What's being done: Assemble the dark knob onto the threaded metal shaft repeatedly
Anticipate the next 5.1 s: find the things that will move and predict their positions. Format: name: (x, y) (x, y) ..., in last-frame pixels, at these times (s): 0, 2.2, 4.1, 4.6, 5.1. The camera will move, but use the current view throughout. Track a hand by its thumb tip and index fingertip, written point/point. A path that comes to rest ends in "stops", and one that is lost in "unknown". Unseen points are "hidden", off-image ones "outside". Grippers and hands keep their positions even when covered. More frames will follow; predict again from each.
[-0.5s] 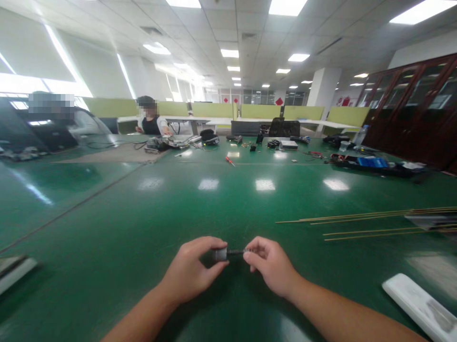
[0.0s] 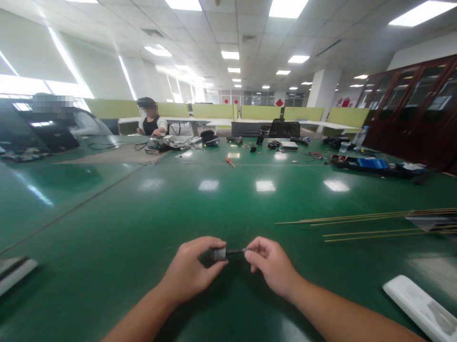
dark knob with metal shaft: (223, 254) outside outside (110, 272) (147, 239)
small metal coil spring: (248, 251) (232, 290) hidden hidden hidden
left hand: (222, 259)/(224, 247) (189, 283)/(191, 250) unknown
right hand: (245, 254)/(248, 255) (232, 296)/(232, 289) (232, 305)/(230, 300) (232, 309)/(229, 301) (234, 288)/(235, 281)

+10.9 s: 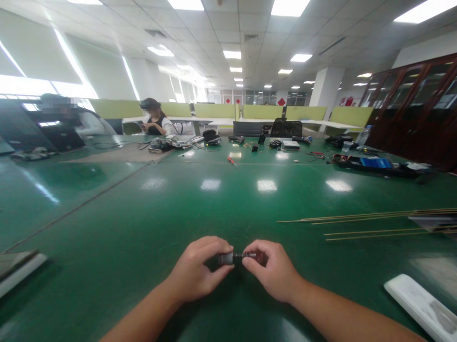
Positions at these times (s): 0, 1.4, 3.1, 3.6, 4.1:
dark knob with metal shaft: (228, 258) (224, 253) hidden hidden (42, 326)
small metal coil spring: (248, 255) (250, 250) hidden hidden (237, 284)
right hand: (245, 262)/(242, 262) (246, 255)/(245, 255) (252, 238)/(258, 267) (246, 249)/(255, 272) (238, 292)/(235, 297)

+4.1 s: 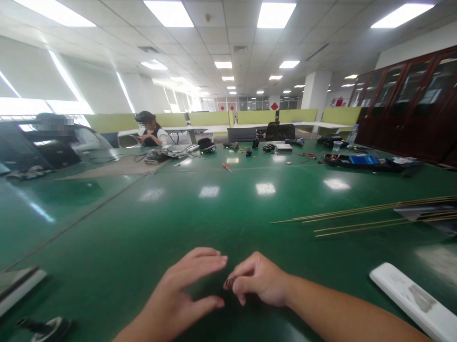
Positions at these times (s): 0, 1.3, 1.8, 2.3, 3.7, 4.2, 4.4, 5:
dark knob with metal shaft: (49, 330) (49, 330) (125, 274) (163, 246) (225, 270) stops
small metal coil spring: (229, 283) hidden hidden hidden (238, 267) stops
right hand: (229, 289)/(229, 296) (225, 296)/(221, 299) (225, 302)/(221, 300) (228, 286)/(223, 265) (235, 275)/(234, 272) (232, 274)/(231, 272) (235, 277)/(233, 271) (235, 275)/(234, 274)

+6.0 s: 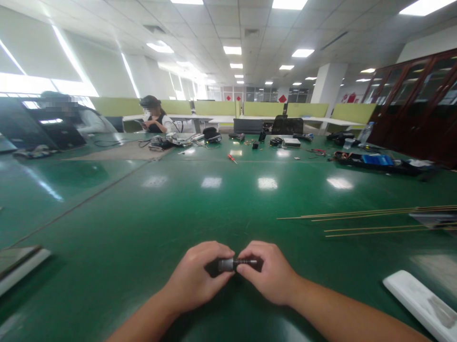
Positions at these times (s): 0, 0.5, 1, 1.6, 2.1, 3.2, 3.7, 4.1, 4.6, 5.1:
dark knob with metal shaft: (228, 264) (228, 264) (227, 264) (226, 262) (226, 263) (224, 261) (223, 259) (222, 258) (221, 256) (219, 256)
small metal coil spring: (243, 262) (243, 261) (243, 261) (244, 260) (243, 260) (245, 258) (246, 256) (246, 255) (249, 254) (250, 255)
left hand: (230, 270)/(234, 261) (229, 269)/(234, 261) (228, 268)/(233, 260) (228, 267)/(233, 259) (228, 267)/(232, 259) (225, 265)/(230, 257) (224, 263)/(228, 255) (223, 262)/(228, 253) (222, 261)/(226, 252) (220, 260)/(225, 250)
right hand: (240, 269)/(239, 268) (240, 267)/(239, 268) (239, 267)/(240, 268) (240, 267)/(242, 268) (240, 267)/(242, 268) (242, 264)/(243, 264) (242, 262)/(244, 263) stops

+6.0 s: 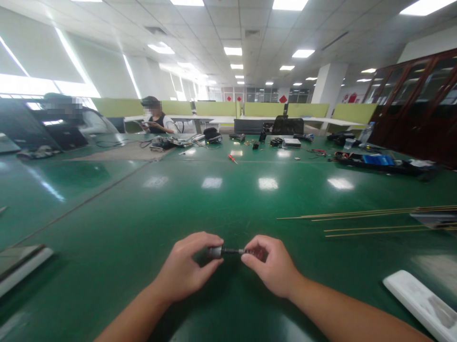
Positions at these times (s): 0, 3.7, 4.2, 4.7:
dark knob with metal shaft: (217, 252) (17, 336) (103, 260) (142, 225)
right hand: (243, 257)/(245, 257) (231, 323)/(226, 309) (231, 325)/(226, 310) (236, 275)/(236, 278)

